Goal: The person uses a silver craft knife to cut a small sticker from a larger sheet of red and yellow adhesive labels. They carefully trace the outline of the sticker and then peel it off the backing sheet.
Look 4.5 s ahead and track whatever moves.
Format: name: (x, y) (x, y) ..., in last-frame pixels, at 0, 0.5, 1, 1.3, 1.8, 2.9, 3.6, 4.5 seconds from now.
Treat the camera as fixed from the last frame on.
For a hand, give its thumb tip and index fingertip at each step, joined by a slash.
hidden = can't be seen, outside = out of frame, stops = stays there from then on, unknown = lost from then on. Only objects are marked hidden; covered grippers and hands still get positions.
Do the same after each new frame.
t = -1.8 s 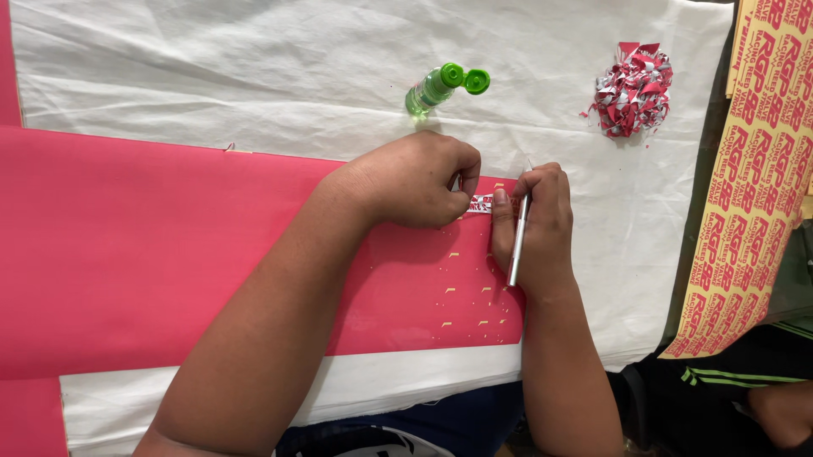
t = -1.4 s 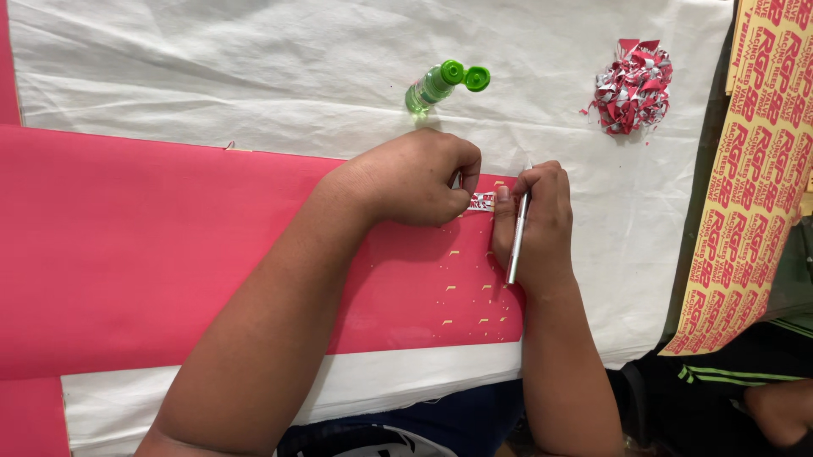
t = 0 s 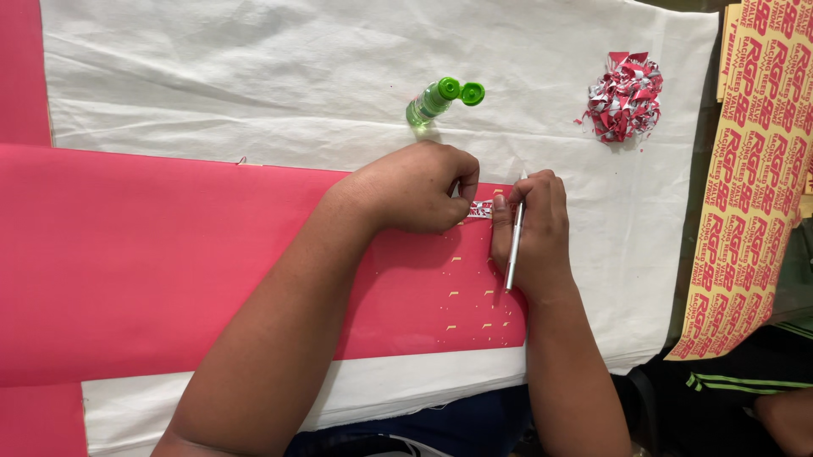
left hand: (458, 206)/(461, 208) (456, 207)/(461, 209) (458, 204)/(463, 202) (452, 206)/(458, 204) (449, 206)/(459, 202) (449, 204)/(460, 198) (439, 201)/(460, 194) (437, 200)/(457, 193)

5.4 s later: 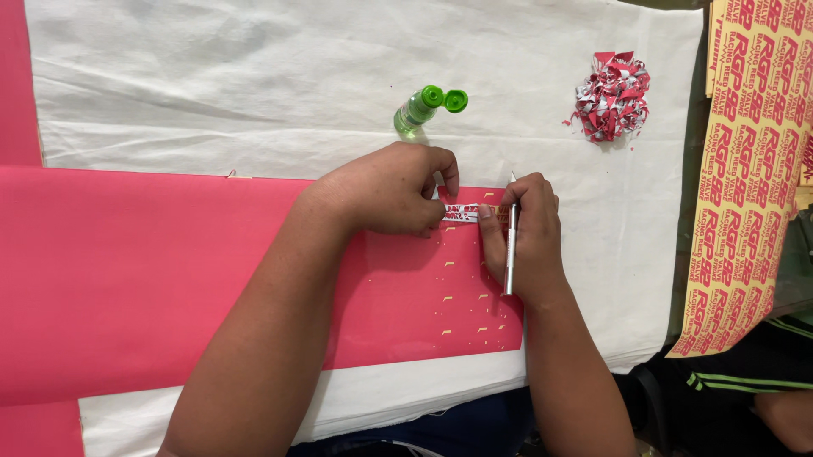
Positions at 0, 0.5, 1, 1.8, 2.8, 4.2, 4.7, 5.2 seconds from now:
silver craft knife: (512, 232) (516, 233) (513, 233) (511, 231) (523, 256) (499, 234) stops
left hand: (427, 211)/(446, 202) (424, 209)/(445, 200) (425, 211)/(445, 200) (423, 210)/(444, 203) (425, 215)/(434, 170) stops
right hand: (484, 206)/(505, 209) (486, 208)/(508, 208) (485, 204)/(508, 205) (486, 200)/(505, 206) (509, 219)/(521, 224) (487, 199)/(501, 206) stops

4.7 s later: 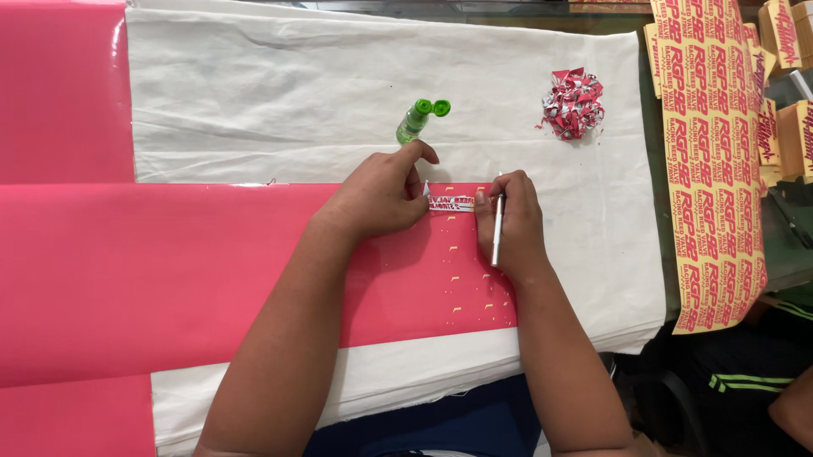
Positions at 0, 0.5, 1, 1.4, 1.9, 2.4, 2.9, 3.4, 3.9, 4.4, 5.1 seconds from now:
silver craft knife: (498, 218) (494, 218) (498, 216) (498, 217) (499, 216) (499, 217) (497, 217) (503, 216) (517, 218) (503, 212) (504, 210)
right hand: (481, 193)/(494, 196) (479, 191)/(491, 194) (478, 192)/(494, 195) (478, 190)/(493, 195) (475, 193)/(494, 197) (477, 191)/(495, 195) (475, 193)/(493, 196) (482, 190)/(496, 195) (505, 191)/(489, 194) (475, 189)/(486, 196) (478, 190)/(488, 194)

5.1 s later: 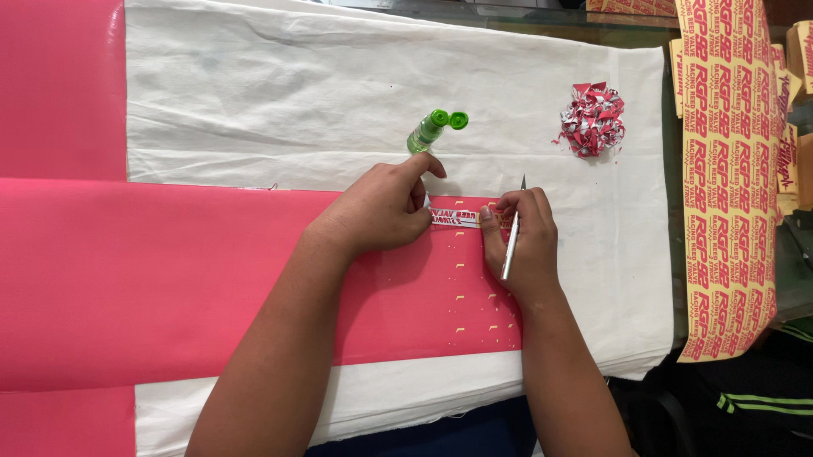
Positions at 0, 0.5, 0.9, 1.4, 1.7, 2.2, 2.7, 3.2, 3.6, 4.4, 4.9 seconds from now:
silver craft knife: (514, 228) (517, 228) (522, 228) (516, 226) (509, 226) (509, 223) (510, 222) (509, 227) (508, 227) (544, 248) (530, 258)
right hand: (488, 206)/(499, 210) (489, 207)/(500, 210) (496, 204)/(506, 207) (487, 210)/(507, 205) (482, 212)/(501, 207) (482, 208)/(501, 203) (483, 206)/(502, 203) (484, 205)/(499, 208) (481, 211)/(499, 210) (554, 228)/(503, 206) (487, 233)/(499, 241)

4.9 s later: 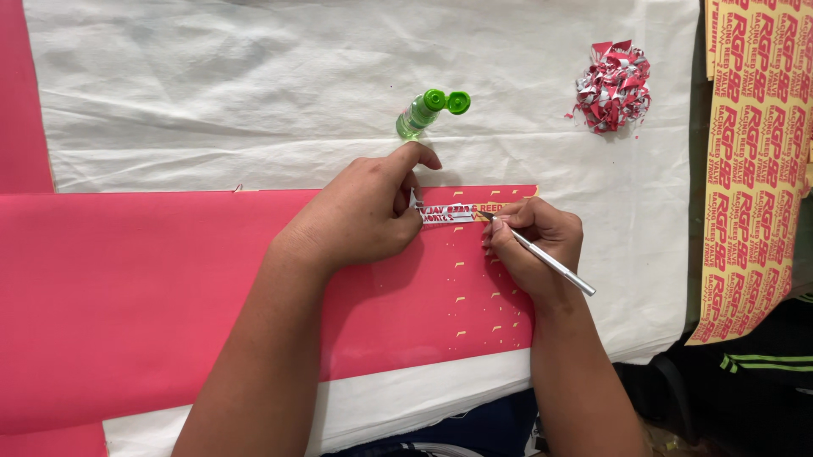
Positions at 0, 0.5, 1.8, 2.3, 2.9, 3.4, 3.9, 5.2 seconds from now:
silver craft knife: (537, 253) (534, 251) (545, 242) (523, 234) (551, 221) (519, 217) (516, 216) (512, 220)
left hand: (406, 217)/(434, 174) (407, 215)/(434, 173) (405, 216)/(435, 175) (402, 215)/(433, 173) (405, 216)/(423, 158) (401, 218)/(418, 148) (395, 215)/(417, 158) (395, 216)/(416, 158)
right hand: (490, 224)/(503, 232) (491, 221)/(502, 233) (515, 200)/(510, 203) (490, 203)/(506, 208) (540, 183)/(527, 198) (489, 195)/(501, 197) (485, 196)/(501, 196) (477, 201)/(498, 200)

